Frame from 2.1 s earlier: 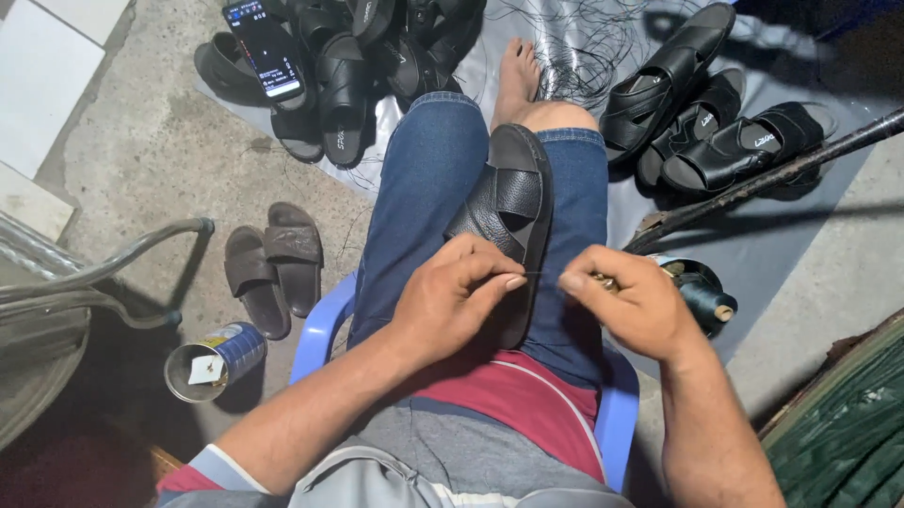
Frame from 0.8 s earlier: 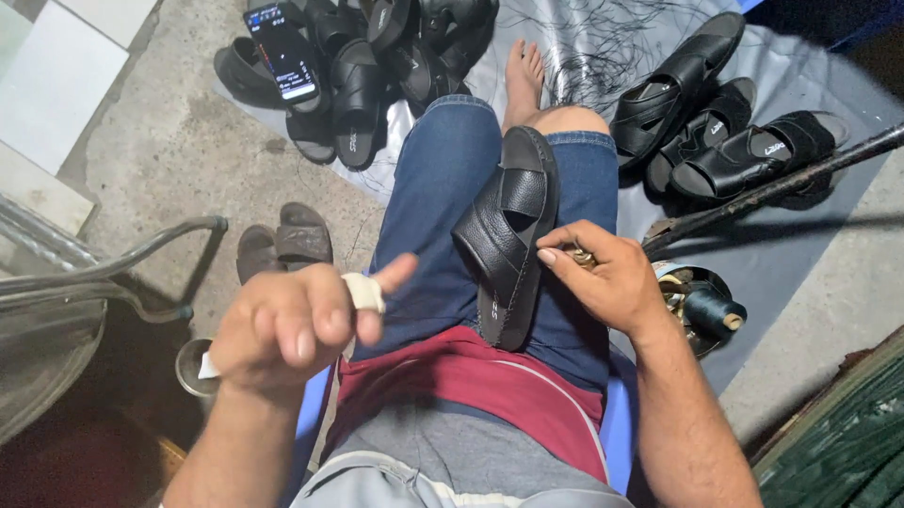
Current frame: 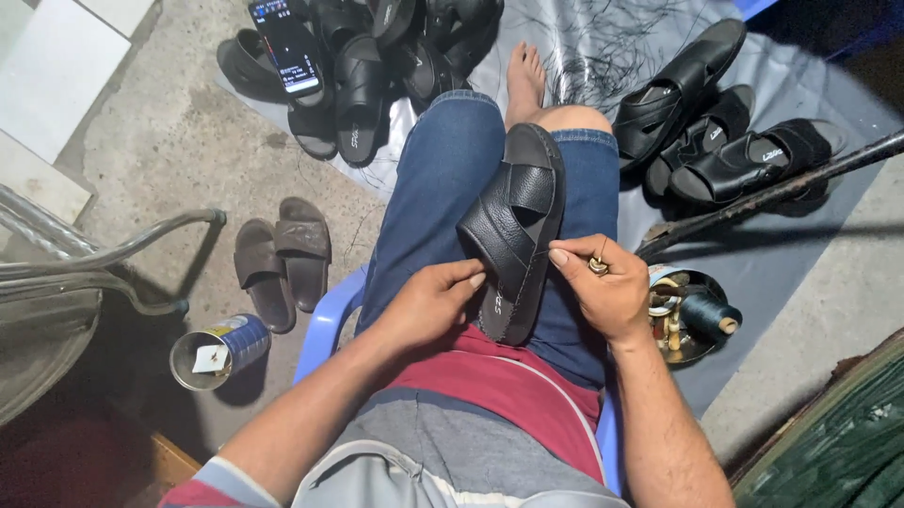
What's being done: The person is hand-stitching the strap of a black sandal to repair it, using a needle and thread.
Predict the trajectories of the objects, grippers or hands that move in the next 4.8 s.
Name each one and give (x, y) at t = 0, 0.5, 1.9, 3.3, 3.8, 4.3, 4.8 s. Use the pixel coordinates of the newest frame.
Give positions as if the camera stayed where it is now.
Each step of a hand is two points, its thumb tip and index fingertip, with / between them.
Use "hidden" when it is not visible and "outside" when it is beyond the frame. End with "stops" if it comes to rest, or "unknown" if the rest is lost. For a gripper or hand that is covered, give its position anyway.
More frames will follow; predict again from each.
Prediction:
black cross-strap sandal: (516, 231) (512, 228) (513, 213) (512, 215) (510, 215) (513, 220) (519, 224)
brass-handled stitching awl: (596, 264) (625, 318) (580, 262) (569, 261) (560, 257) (569, 259) (577, 262)
left hand: (476, 279)/(492, 269) (367, 264)/(366, 240) (515, 271)/(518, 256) (511, 282)/(508, 267) (513, 277)/(510, 263) (486, 302)/(493, 291) (507, 329)/(500, 290)
right hand: (554, 249)/(555, 239) (588, 329)/(580, 291) (579, 266)/(543, 244) (562, 265)/(540, 248) (542, 256)/(531, 246) (552, 259)/(544, 247) (560, 269)/(547, 250)

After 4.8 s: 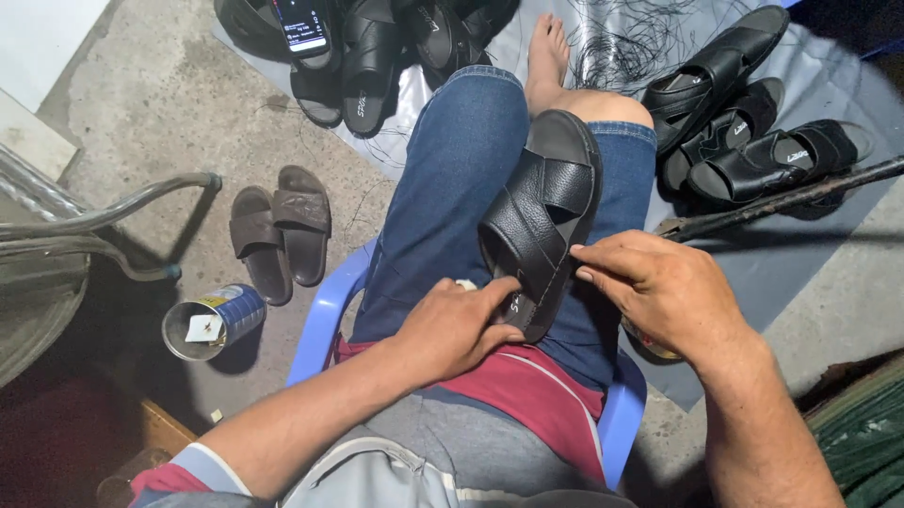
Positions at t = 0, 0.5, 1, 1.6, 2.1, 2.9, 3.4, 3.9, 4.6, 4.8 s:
black cross-strap sandal: (542, 222) (540, 221) (540, 221) (543, 217) (539, 214) (551, 203) (541, 213) (543, 223) stops
brass-handled stitching awl: (605, 268) (601, 267) (599, 262) (598, 264) (682, 278) (624, 278) (667, 295) (655, 286) (627, 264) (628, 268)
left hand: (521, 330)/(516, 289) (464, 295)/(467, 275) (488, 287)/(497, 284) (518, 274)/(500, 266) (491, 249)/(482, 237) (553, 261)/(562, 254) (535, 290)/(543, 282) (505, 277)/(498, 253) (465, 254)/(481, 245) (512, 279)/(508, 253)
right hand: (585, 275)/(573, 253) (586, 273)/(572, 251) (577, 271)/(568, 252) (574, 268)/(566, 250) (682, 284)/(643, 232) (575, 270)/(571, 260) (666, 293)/(662, 288) (659, 283)/(664, 243) (592, 247)/(591, 240) (590, 253)/(586, 245)

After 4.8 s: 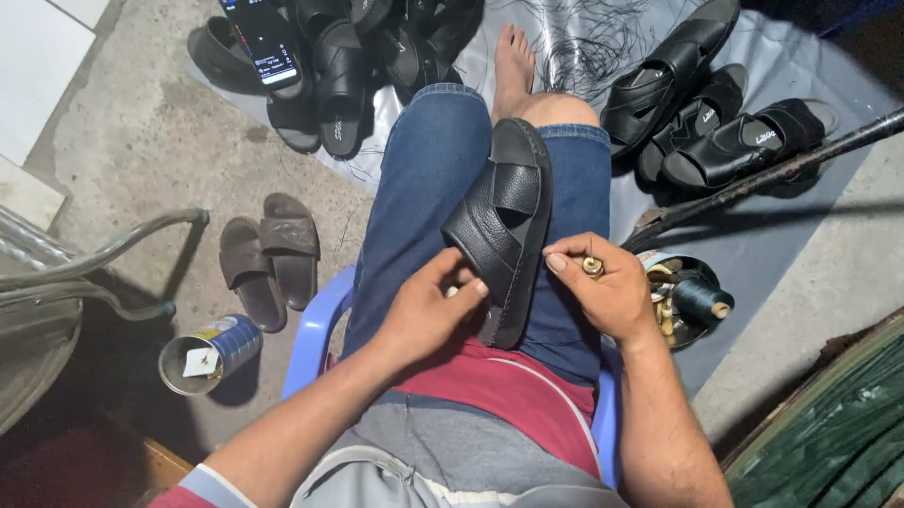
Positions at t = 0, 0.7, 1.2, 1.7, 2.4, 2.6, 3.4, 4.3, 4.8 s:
black cross-strap sandal: (501, 230) (510, 232) (518, 236) (518, 236) (518, 234) (521, 236) (582, 248) (512, 235) (502, 237)
brass-handled stitching awl: (590, 265) (591, 271) (599, 269) (589, 282) (530, 327) (531, 330) hidden (545, 333) (552, 332)
left hand: (481, 287)/(477, 262) (464, 269)/(473, 272) (281, 222)/(283, 250) (292, 250)/(297, 234) (428, 255)/(434, 216) (432, 260)/(438, 220) (532, 306)/(522, 212) (460, 297)/(469, 261) (424, 264)/(422, 234)
right hand: (553, 255)/(549, 247) (553, 256)/(551, 251) (562, 256)/(565, 248) (553, 257)/(560, 250) (479, 333)/(546, 249) (487, 329)/(560, 253) (612, 333)/(593, 281) (496, 328)/(558, 269) (514, 323)/(539, 281)

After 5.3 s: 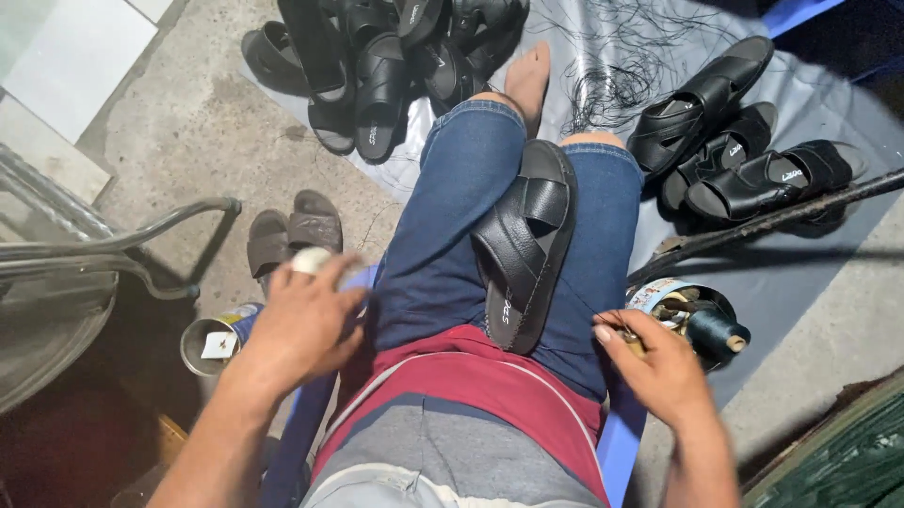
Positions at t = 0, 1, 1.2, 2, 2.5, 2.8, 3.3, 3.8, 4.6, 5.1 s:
brass-handled stitching awl: (626, 339) (595, 263) (592, 261) hidden hidden hidden (588, 271) (579, 269) hidden hidden
left hand: (381, 326)/(379, 295) (537, 276)/(530, 270) (532, 276)/(529, 272) (544, 287)/(516, 306) (535, 298)/(508, 316) (460, 301)/(467, 298) (493, 287)/(499, 279) (512, 288)/(495, 282) (518, 293)/(501, 286) (515, 288)/(502, 284)
right hand: (605, 329)/(600, 314) (595, 271)/(570, 253) (593, 268)/(567, 252) (587, 283)/(561, 259) (564, 287)/(562, 273) (573, 282)/(565, 266) (567, 274)/(558, 264) (560, 270)/(551, 263) (565, 274)/(556, 263) (564, 269)/(560, 261)

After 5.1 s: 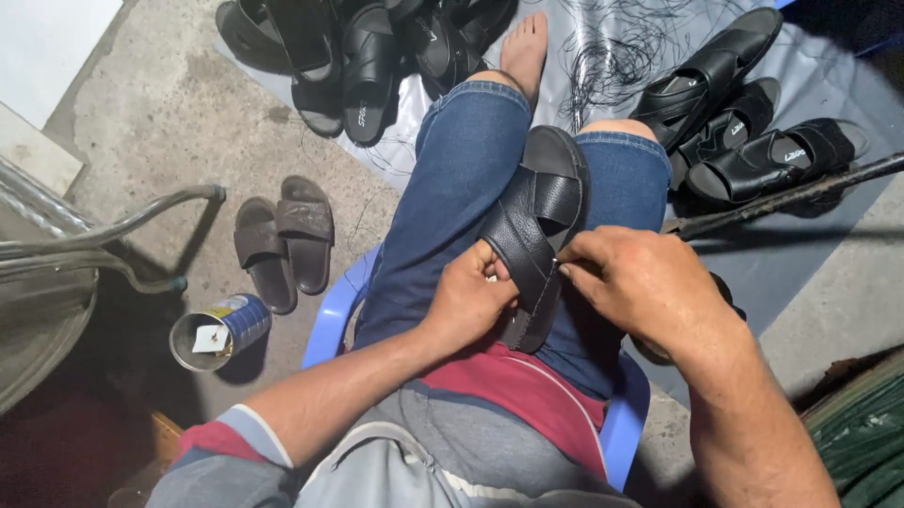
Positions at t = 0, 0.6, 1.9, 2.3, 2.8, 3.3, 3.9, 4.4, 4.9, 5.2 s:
black cross-strap sandal: (535, 231) (535, 242) (535, 242) (535, 242) (540, 238) (533, 244) (554, 241) (551, 244) (530, 260) (538, 252)
brass-handled stitching awl: hidden (583, 272) (593, 276) (591, 276) (590, 271) (675, 287) (662, 314) (634, 298) outside (793, 327)
left hand: (518, 286)/(505, 283) (439, 283)/(431, 274) (478, 319)/(482, 311) (490, 285)/(494, 268) (520, 291)/(509, 288) (491, 281)/(483, 276) (572, 281)/(579, 270) (565, 323)/(562, 312) (527, 335)/(530, 328) (492, 309)/(491, 291)
right hand: (571, 269)/(567, 260) (569, 275)/(562, 263) (572, 277)/(568, 268) (571, 275)/(564, 266) (571, 273)/(569, 266) (672, 297)/(618, 251) (624, 319)/(608, 245) (596, 285)/(609, 296) (902, 303)/outside (765, 309)/(777, 272)

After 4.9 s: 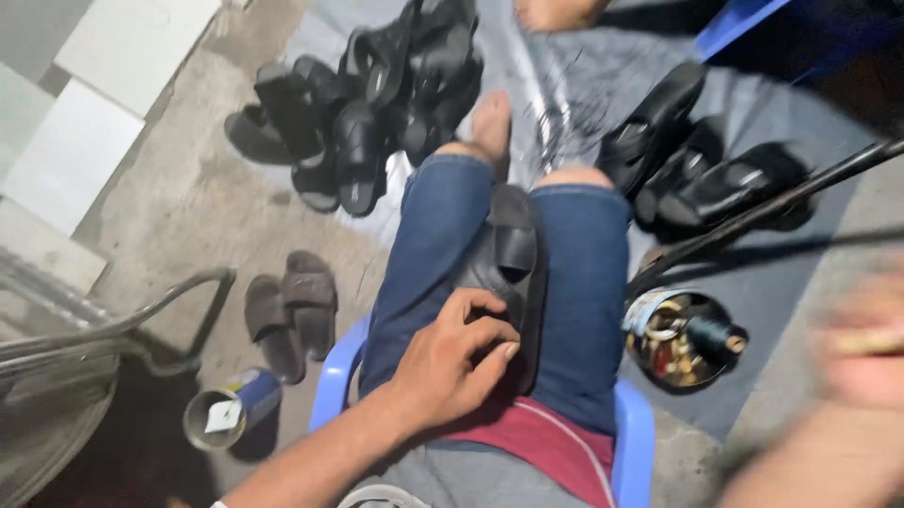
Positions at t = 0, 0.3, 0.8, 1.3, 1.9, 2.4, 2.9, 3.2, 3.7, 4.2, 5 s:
black cross-strap sandal: (503, 282) (511, 276) (516, 275) (514, 279) (514, 278) (514, 278) (511, 272) stops
brass-handled stitching awl: (864, 343) (758, 318) (587, 299) (597, 313) (600, 312) (617, 373) (613, 319) (579, 312) stops
left hand: (508, 351)/(512, 345) (477, 332)/(476, 317) (395, 429)/(411, 453) (498, 337)/(501, 328) (418, 314)/(436, 312) (450, 321)/(449, 298) (488, 331)/(468, 296) (514, 355)/(496, 333) (516, 328)/(512, 322) (517, 302)/(512, 316) (515, 302)/(511, 314)
right hand: (845, 282)/(864, 285) (730, 305)/(733, 270) (557, 293)/(552, 285) (560, 299)/(556, 290) (563, 302)/(556, 291) (589, 380)/(580, 357) (608, 326)/(586, 290) (577, 327)/(553, 301) (585, 319)/(551, 294) stops

